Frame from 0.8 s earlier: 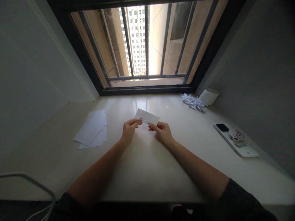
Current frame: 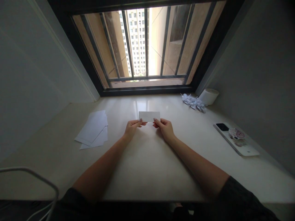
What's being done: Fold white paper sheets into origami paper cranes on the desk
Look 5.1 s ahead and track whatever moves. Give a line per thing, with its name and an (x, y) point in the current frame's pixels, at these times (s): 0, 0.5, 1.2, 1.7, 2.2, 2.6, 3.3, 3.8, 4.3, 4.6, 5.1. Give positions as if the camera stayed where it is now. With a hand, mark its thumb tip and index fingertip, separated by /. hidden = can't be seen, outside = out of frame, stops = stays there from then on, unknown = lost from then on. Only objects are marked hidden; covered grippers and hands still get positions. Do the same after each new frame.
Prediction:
small white folded paper: (149, 117) (149, 118) (148, 122) (149, 122) (148, 123) (149, 116) (147, 117) (148, 118) stops
left hand: (143, 119)/(146, 123) (138, 116)/(139, 112) (146, 123)/(145, 119) (147, 124)/(145, 123) (147, 123)/(145, 125) (141, 119)/(140, 121) (143, 120)/(139, 117) (145, 122)/(145, 118) stops
right hand: (155, 119)/(155, 124) (154, 120)/(153, 124) (153, 121)/(155, 128) (156, 120)/(152, 124) (151, 125)/(148, 126) (157, 118)/(158, 122) (154, 121)/(159, 123) (156, 119)/(155, 120) stops

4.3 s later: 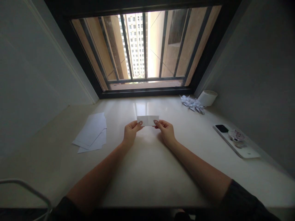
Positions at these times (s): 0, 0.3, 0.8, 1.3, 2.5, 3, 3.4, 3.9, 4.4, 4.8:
left hand: (143, 122)/(144, 120) (142, 122)/(144, 121) (143, 123)/(145, 122) (146, 125)/(147, 123) (144, 123)/(145, 124) (144, 123)/(145, 124) (143, 122)/(143, 124) (147, 126)/(147, 126) stops
right hand: (156, 121)/(154, 123) (156, 121)/(154, 123) (156, 121)/(154, 122) (158, 120)/(156, 122) (153, 124)/(151, 127) (156, 122)/(150, 127) (152, 125)/(151, 127) (150, 126)/(149, 128) (152, 124)/(151, 126) (153, 123)/(153, 126)

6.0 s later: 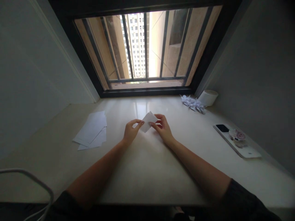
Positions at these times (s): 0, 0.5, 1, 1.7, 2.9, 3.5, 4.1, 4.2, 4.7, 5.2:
left hand: (144, 122)/(144, 124) (144, 123)/(144, 126) (140, 119)/(141, 122) (140, 119)/(140, 120) (142, 121)/(142, 120) (142, 121)/(142, 119) (143, 121)/(138, 117) (143, 121)/(137, 116) (143, 123)/(141, 115) (143, 121)/(142, 116)
right hand: (151, 124)/(155, 117) (148, 131)/(153, 113) (155, 120)/(157, 117) (155, 122)/(154, 117) (152, 125)/(152, 117) (150, 126)/(150, 119) (149, 128)/(148, 122) (149, 128)/(148, 122) (151, 125)/(151, 118) (149, 127)/(149, 120)

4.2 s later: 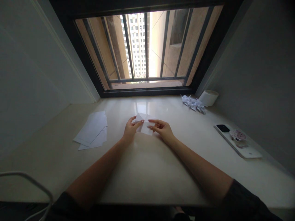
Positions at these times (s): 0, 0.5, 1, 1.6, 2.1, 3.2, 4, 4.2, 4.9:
left hand: (144, 121)/(138, 116) (144, 122)/(142, 115) (144, 121)/(142, 116) (143, 121)/(141, 115) (144, 121)/(141, 116) (148, 126)/(149, 122) (146, 123)/(147, 120) (146, 124)/(147, 120) (144, 122)/(146, 121)
right hand: (149, 128)/(148, 121) (151, 125)/(151, 118) (150, 127)/(149, 120) (149, 128)/(148, 121) (149, 128)/(148, 121) (149, 127)/(153, 117) (149, 127)/(148, 120) (149, 128)/(149, 121) (148, 130)/(148, 125)

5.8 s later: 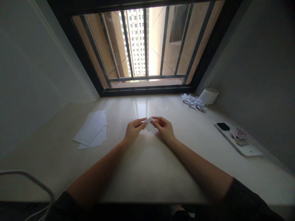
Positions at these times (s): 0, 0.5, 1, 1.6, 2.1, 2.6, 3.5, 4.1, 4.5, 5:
left hand: (147, 124)/(147, 119) (147, 123)/(148, 123) (148, 124)/(148, 126) (147, 123)/(148, 122) (147, 123)/(149, 125) (147, 124)/(148, 125) (148, 123)/(147, 127) (149, 125)/(149, 129) (149, 126)/(149, 129) (147, 124)/(147, 127)
right hand: (152, 122)/(152, 118) (150, 125)/(151, 118) (150, 125)/(151, 118) (152, 122)/(156, 123) (152, 123)/(155, 119) (151, 124)/(152, 120) (151, 124)/(151, 120) (153, 122)/(154, 117) (150, 127)/(151, 119) (154, 122)/(152, 116)

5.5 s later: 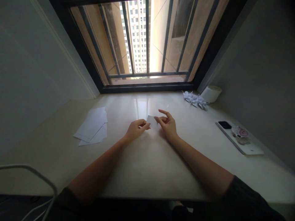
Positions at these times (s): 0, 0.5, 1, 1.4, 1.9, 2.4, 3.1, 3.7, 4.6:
small white folded paper: (152, 122) (148, 119) (149, 119) (147, 118) (148, 119) (146, 119) (148, 118) stops
left hand: (151, 125)/(149, 128) (149, 122)/(149, 124) (150, 122)/(149, 126) (148, 121)/(147, 126) (145, 119)/(146, 127) (145, 117)/(147, 120) (147, 120)/(146, 113) (148, 122)/(148, 115) (147, 120)/(147, 120)
right hand: (156, 117)/(158, 111) (150, 123)/(152, 114) (149, 126)/(152, 115) (151, 123)/(151, 116) (151, 122)/(151, 115) (151, 123)/(152, 111) (149, 126)/(149, 116) (150, 124)/(149, 117) (151, 121)/(151, 119)

